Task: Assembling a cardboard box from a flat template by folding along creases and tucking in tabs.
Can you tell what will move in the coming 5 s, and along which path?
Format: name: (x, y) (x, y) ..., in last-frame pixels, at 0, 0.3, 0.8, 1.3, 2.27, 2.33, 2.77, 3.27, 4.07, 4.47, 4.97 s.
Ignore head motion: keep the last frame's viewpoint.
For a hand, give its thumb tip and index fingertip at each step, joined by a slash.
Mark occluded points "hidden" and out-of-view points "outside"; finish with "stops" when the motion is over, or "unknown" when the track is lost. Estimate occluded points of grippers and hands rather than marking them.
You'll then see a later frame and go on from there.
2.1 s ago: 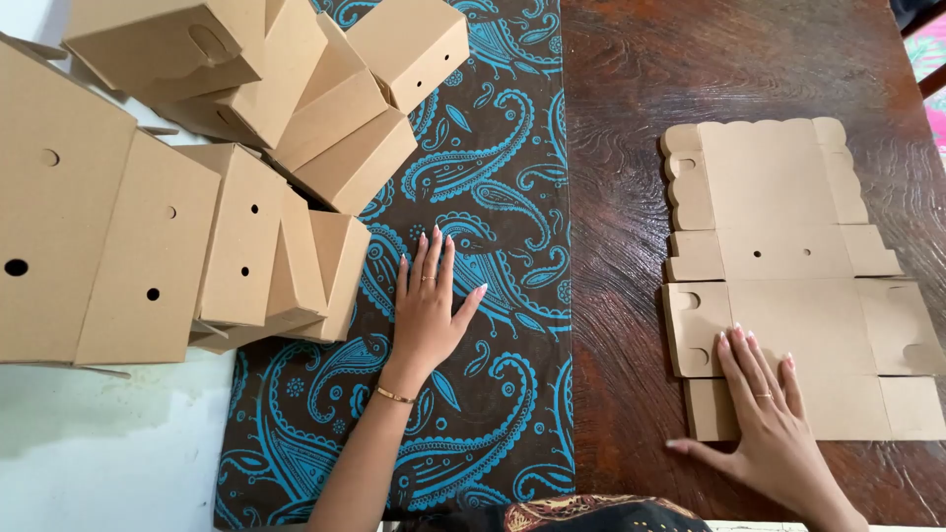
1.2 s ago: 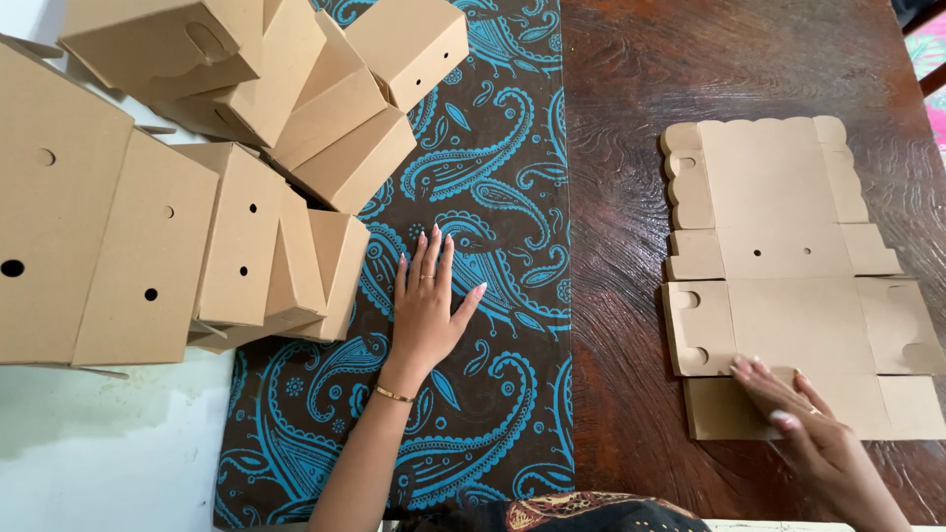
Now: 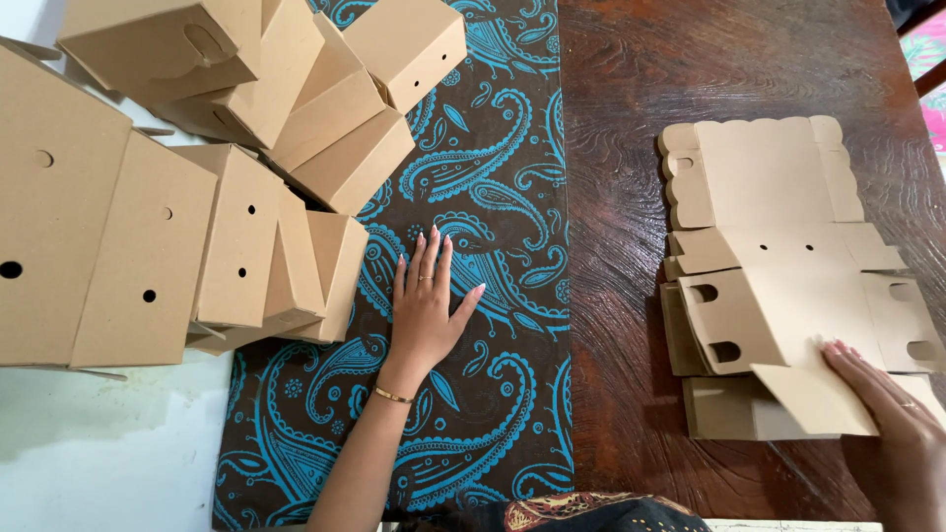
brown cardboard box template with scalloped edge: (798, 272) (794, 273) (799, 271) (794, 271) hidden hidden hidden (880, 241) (816, 261) (830, 236) (847, 205)
left hand: (480, 288)/(449, 238) (485, 290)/(459, 242) (703, 443)/(743, 439) (689, 455)/(722, 404) (689, 446)/(711, 383) (689, 446)/(711, 383) (687, 447)/(708, 382) (687, 445)/(711, 382) (688, 442)/(711, 381) (671, 347)/(658, 266) (636, 334)/(643, 281)
right hand: (844, 407)/(833, 349) (824, 408)/(814, 357) (833, 398)/(813, 352) (822, 402)/(807, 357) unknown

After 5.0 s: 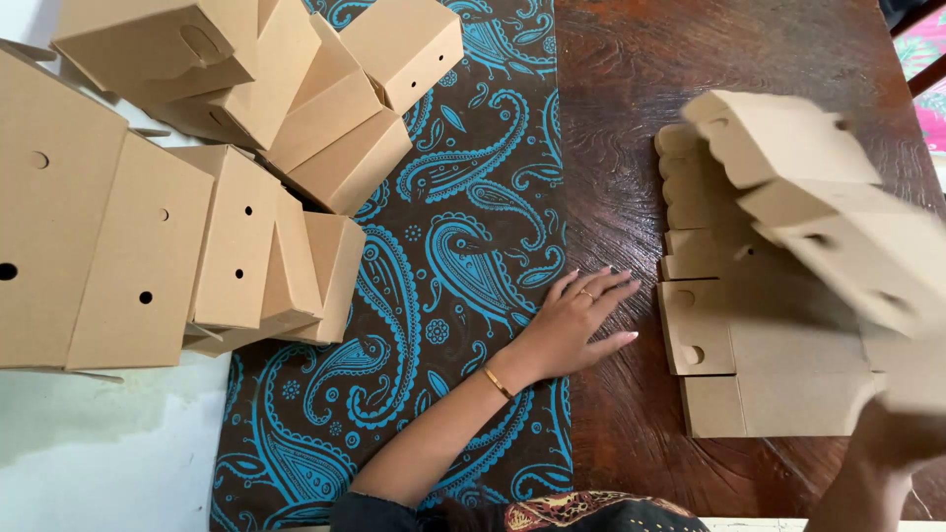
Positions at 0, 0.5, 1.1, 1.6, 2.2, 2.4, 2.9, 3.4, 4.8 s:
brown cardboard box template with scalloped edge: (840, 207) (667, 303) (542, 249) (546, 241) (529, 239) (530, 239) (526, 238) (526, 239) (539, 275)
left hand: (632, 336)/(638, 283) (492, 208)/(483, 163) (553, 333)/(538, 248) (511, 356)/(575, 334) (456, 365)/(468, 370) (460, 371)/(432, 339) (511, 390)/(524, 350) (503, 379)/(494, 337) (477, 365)/(477, 314)
right hand: (917, 362)/(907, 327) (715, 349)/(715, 353) (594, 353)/(582, 368) (614, 359)/(631, 393) (609, 369)/(604, 352) (611, 374)/(618, 346) (590, 390)/(581, 343) (589, 386)/(639, 315) (600, 388)/(593, 325)

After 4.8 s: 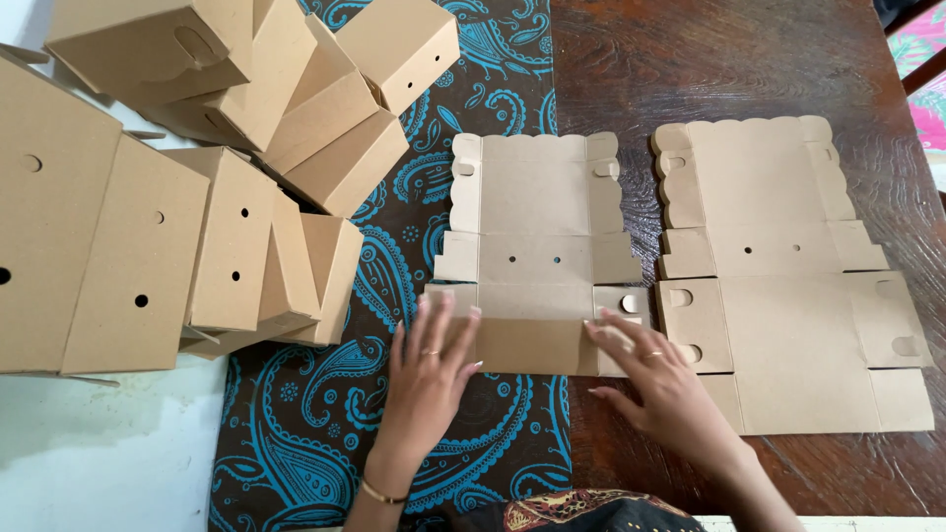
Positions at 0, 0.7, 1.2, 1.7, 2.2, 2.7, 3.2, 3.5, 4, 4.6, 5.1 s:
brown cardboard box template with scalloped edge: (535, 275) (530, 228) (536, 253) (532, 258) (528, 258) (528, 250) (535, 268) (550, 274) (546, 265) (536, 268) (530, 233)
left hand: (474, 366)/(474, 315) (508, 319)/(504, 262) (442, 268)/(447, 262) (457, 266)/(422, 240) (497, 312)/(456, 241) (445, 297)/(456, 251) (436, 273)/(432, 271) (440, 295)/(445, 262) (470, 285)/(446, 272) (507, 336)/(466, 240) (509, 282)/(504, 252)
right hand: (597, 387)/(590, 325) (580, 302)/(578, 285) (652, 279)/(658, 276) (620, 273)/(648, 280) (585, 327)/(613, 252) (624, 296)/(617, 262) (614, 315)/(622, 264) (636, 292)/(640, 299) (616, 288)/(667, 230) (586, 349)/(591, 261) (604, 276)/(600, 259)

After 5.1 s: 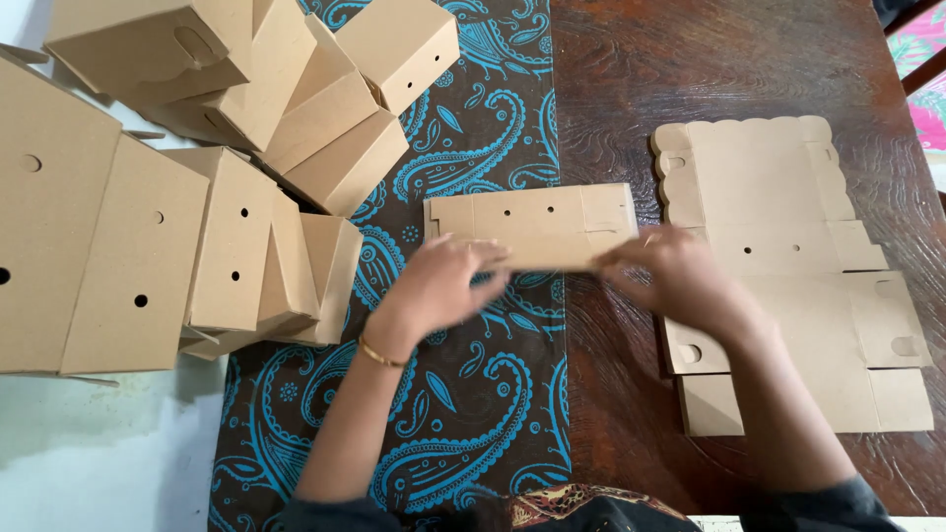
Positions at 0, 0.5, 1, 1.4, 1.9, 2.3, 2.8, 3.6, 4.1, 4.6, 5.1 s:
brown cardboard box template with scalloped edge: (529, 233) (536, 266) (555, 279) (554, 276) (555, 264) (555, 257) (542, 285) (539, 286) (532, 271) (529, 261) (529, 261)
left hand: (508, 283)/(503, 253) (492, 185)/(479, 183) (578, 267)/(576, 156) (570, 227)/(567, 157) (560, 197)/(572, 155) (615, 236)/(553, 217) (540, 202)/(506, 227) (571, 196)/(573, 168) (583, 204)/(595, 180) (586, 211)/(602, 180) (595, 212)/(606, 180)
right hand: (603, 277)/(599, 260) (647, 198)/(650, 206) (626, 204)/(621, 198) (606, 247)/(624, 155) (631, 195)/(635, 181) (640, 190)/(620, 152) (585, 204)/(563, 197) (607, 204)/(620, 214) (617, 197)/(630, 211) (627, 192)/(640, 207) (638, 191)/(652, 213)

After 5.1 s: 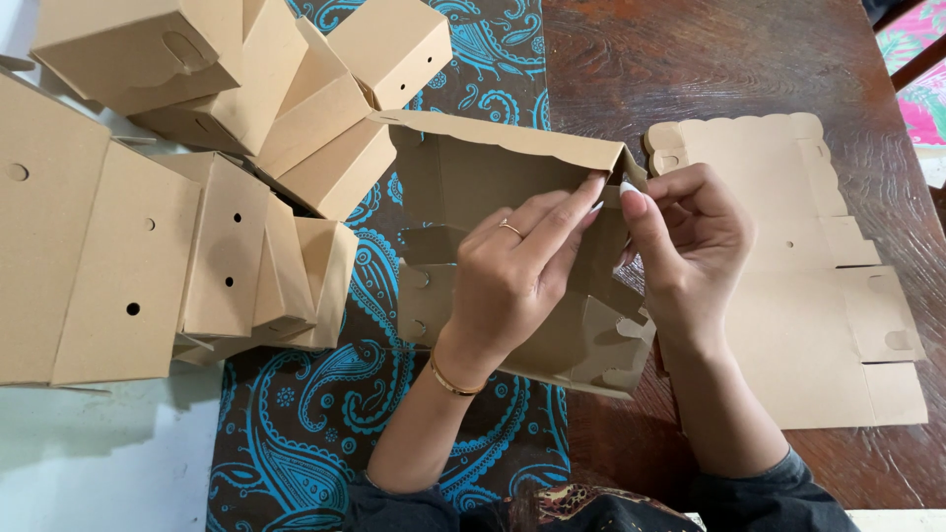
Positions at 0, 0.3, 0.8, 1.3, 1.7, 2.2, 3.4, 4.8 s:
left hand: (587, 213)/(597, 181) (582, 213)/(595, 180) (574, 214)/(591, 184) (569, 216)/(590, 184) (572, 213)/(589, 180) (561, 207)/(582, 178) (495, 373)/(513, 357) (524, 399)/(527, 366)
right hand: (630, 191)/(644, 213) (625, 194)/(642, 217) (609, 201)/(637, 222) (608, 201)/(630, 223) (603, 200)/(624, 220) (595, 196)/(613, 208) (625, 361)/(603, 362) (605, 396)/(572, 366)

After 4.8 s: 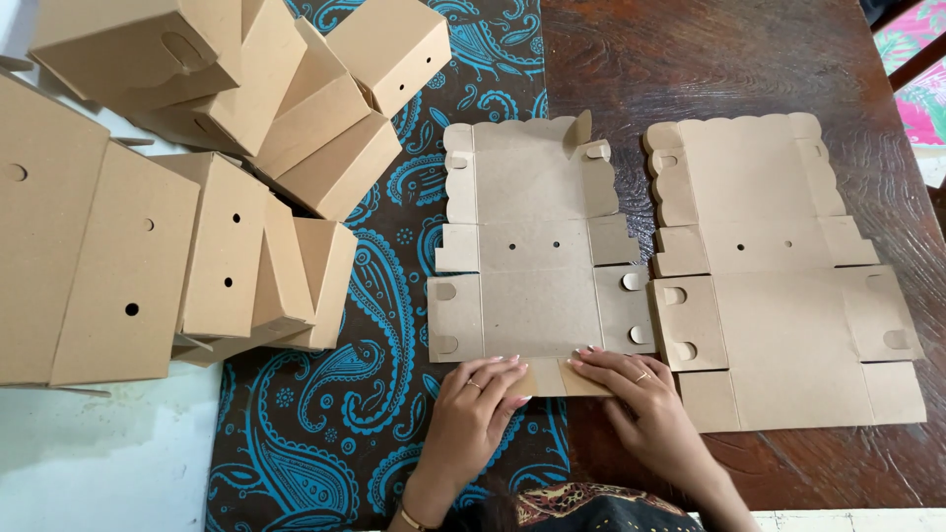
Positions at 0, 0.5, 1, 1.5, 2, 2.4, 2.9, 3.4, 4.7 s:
brown cardboard box template with scalloped edge: (537, 269) (540, 284) (537, 285) (534, 287) (542, 294) (538, 292) (533, 236) (548, 258) (538, 262)
left hand: (524, 398)/(526, 365) (533, 415)/(535, 398) (569, 432)/(558, 393) (527, 425)/(564, 368) (523, 401)/(527, 383) (524, 382)/(500, 346) (506, 306)/(483, 274) (525, 334)/(485, 260) (489, 311)/(497, 293)
right hand: (605, 395)/(571, 366) (616, 416)/(586, 403) (609, 423)/(588, 428) (601, 421)/(566, 374) (589, 394)/(593, 358) (571, 404)/(561, 332) (579, 322)/(558, 274) (585, 306)/(577, 288) (603, 298)/(582, 288)

